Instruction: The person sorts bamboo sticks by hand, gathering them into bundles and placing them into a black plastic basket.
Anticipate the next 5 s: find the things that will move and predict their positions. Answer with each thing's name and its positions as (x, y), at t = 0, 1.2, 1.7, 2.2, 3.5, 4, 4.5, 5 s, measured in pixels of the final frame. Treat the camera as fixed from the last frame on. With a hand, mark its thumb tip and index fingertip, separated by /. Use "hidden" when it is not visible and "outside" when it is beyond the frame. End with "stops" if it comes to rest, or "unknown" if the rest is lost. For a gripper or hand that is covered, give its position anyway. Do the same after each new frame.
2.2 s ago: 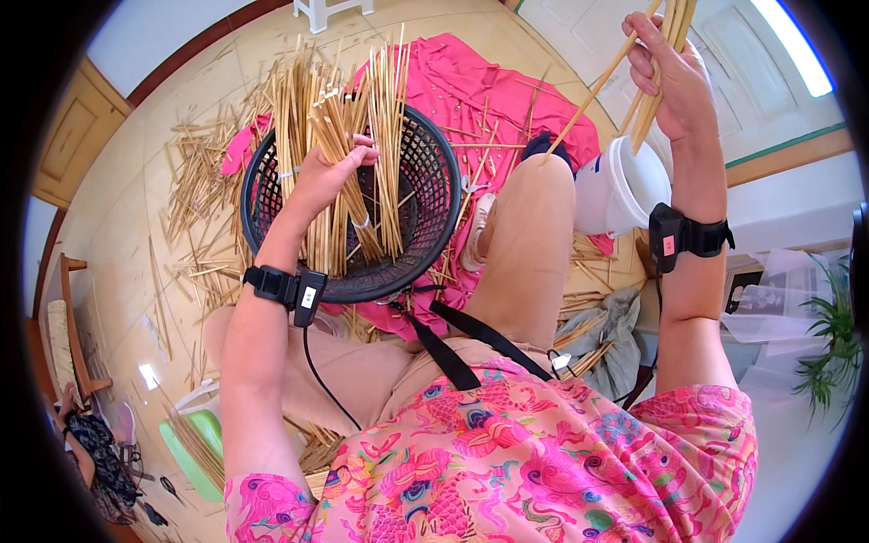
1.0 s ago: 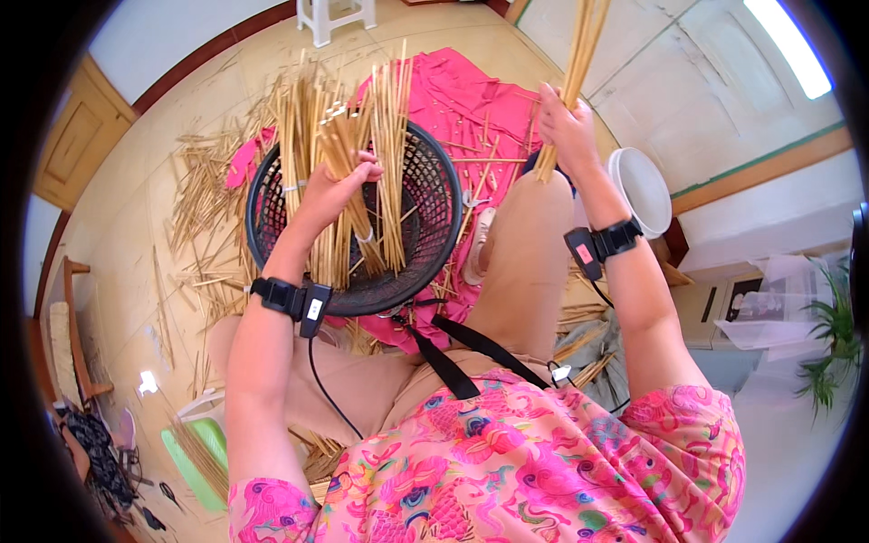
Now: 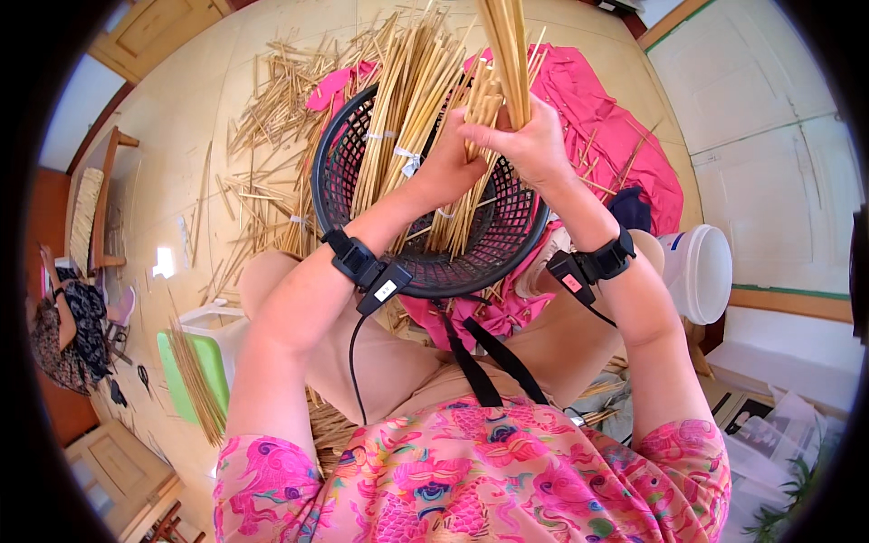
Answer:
tied bundle of bamboo sticks: (464, 156) (458, 148) (451, 133) (448, 137) (461, 154) (459, 151) (456, 147) (453, 147)
loose bunch of long bamboo sticks: (513, 81) (533, 90) (531, 92) (570, 89) (630, 80) (661, 76) (803, 169) (847, 226)
left hand: (482, 160)/(482, 108) (473, 173)/(467, 158) (466, 168)/(456, 155) (464, 170)/(463, 160) (478, 186)/(480, 177) (467, 180)/(468, 175) stops
right hand: (470, 126)/(481, 92) (490, 112)/(493, 102) (487, 113)/(488, 100) (525, 89)/(519, 83) (573, 76)/(569, 79) (633, 38)/(631, 52) (802, 110)/(787, 113) unknown

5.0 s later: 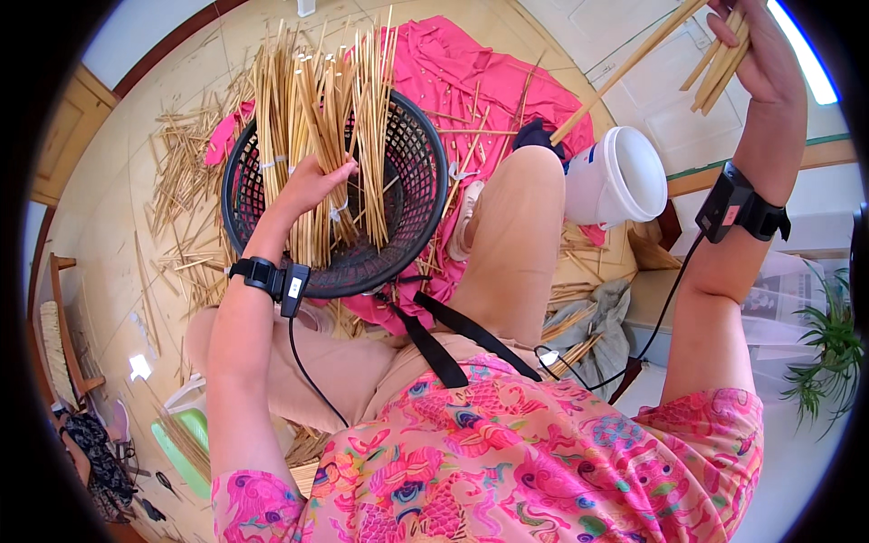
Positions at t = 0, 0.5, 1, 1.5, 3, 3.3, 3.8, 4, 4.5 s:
tied bundle of bamboo sticks: (330, 147) (329, 147) (330, 146) (334, 146) (322, 132) (327, 138) (313, 155) (314, 157) (330, 164)
loose bunch of long bamboo sticks: (736, 41) (689, 39) (618, 71) (630, 75) (386, 56) (386, 56) (382, 68) (352, 74) (337, 80)
left hand: (351, 167)/(349, 164) (351, 168)/(348, 163) (352, 168)/(349, 162) (354, 168)/(352, 164) (341, 164)/(327, 148) (349, 166)/(333, 152) (342, 185)/(352, 168) (342, 177)/(346, 169) (351, 168)/(348, 153)

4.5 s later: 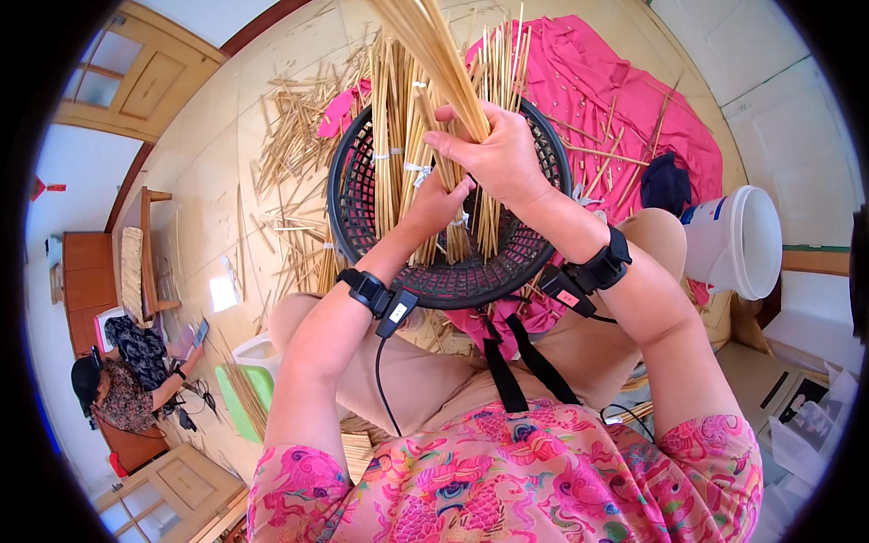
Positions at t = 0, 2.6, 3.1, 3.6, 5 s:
tied bundle of bamboo sticks: (448, 174) (474, 152) (462, 151) (460, 153) (474, 154)
loose bunch of long bamboo sticks: (459, 98) hidden hidden hidden (787, 212)

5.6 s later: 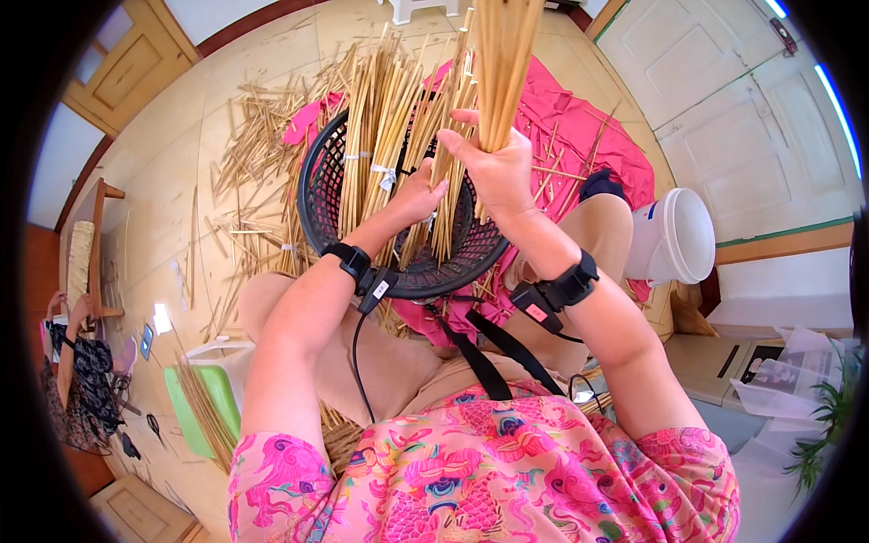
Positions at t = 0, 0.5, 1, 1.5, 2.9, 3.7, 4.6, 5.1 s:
tied bundle of bamboo sticks: (441, 156) (447, 156) (452, 154) (445, 154) (428, 159) (406, 152) (414, 169) (408, 170)
loose bunch of long bamboo sticks: (497, 106) (506, 83) (768, 76) (825, 174) (636, 115) (432, 100) stops
small bunch of a few bamboo sticks: hidden hidden hidden hidden hidden hidden (346, 90) (221, 123)
left hand: (446, 182)/(438, 166) (450, 185)/(442, 166) (450, 185)/(442, 171) (445, 187)/(439, 173) (439, 192)/(437, 184) (429, 182)/(430, 147) outside unknown
right hand: (445, 134)/(456, 119) (453, 88)/(466, 96) unknown

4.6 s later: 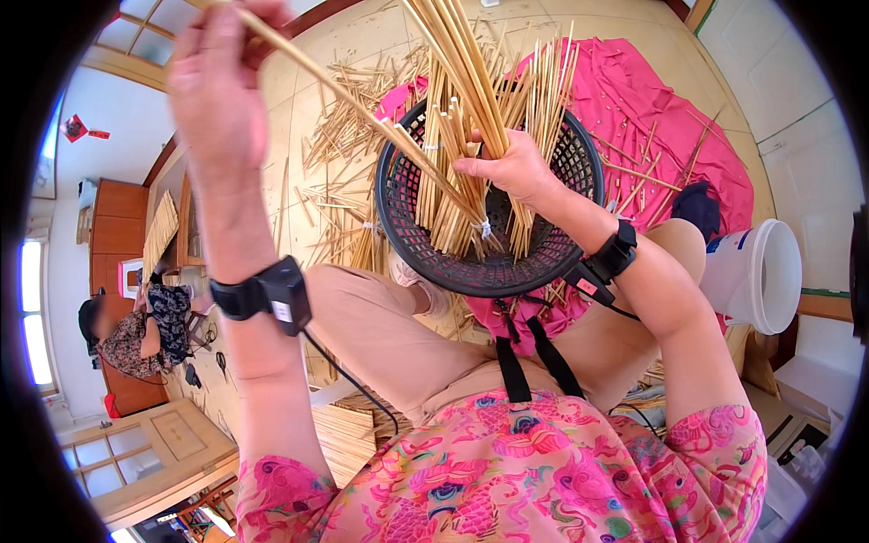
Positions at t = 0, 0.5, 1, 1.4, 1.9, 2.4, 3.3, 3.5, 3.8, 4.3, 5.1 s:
loose bunch of long bamboo sticks: (485, 109) (489, 106) (499, 108) (504, 107) (502, 108) (501, 120) (486, 116) stops
small bunch of a few bamboo sticks: (364, 111) (262, 143) (202, 172) (364, 148) (429, 180) (428, 184) (427, 177) (428, 177) (422, 192) (396, 158) (406, 169)
right hand: (455, 165)/(466, 142) (462, 157)/(471, 140) (465, 153)/(473, 131) (471, 152)/(482, 131) (470, 149)/(477, 131) (462, 147)/(472, 129) (456, 159)/(457, 141) stops

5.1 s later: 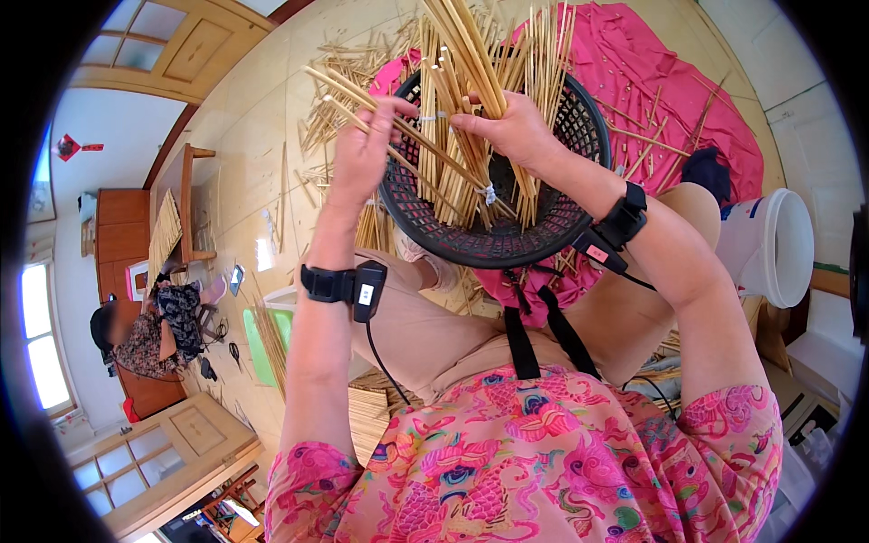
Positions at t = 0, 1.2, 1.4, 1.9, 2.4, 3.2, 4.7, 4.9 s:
small bunch of a few bamboo sticks: (401, 140) (286, 105) (371, 113) (411, 133) (403, 131) (385, 122) (222, 108) hidden
left hand: (388, 102)/(409, 112) (218, 57)/(226, 55) (366, 60)/(361, 53) (439, 93)/(418, 82) (421, 83)/(411, 74) (400, 62)/(397, 62) unknown

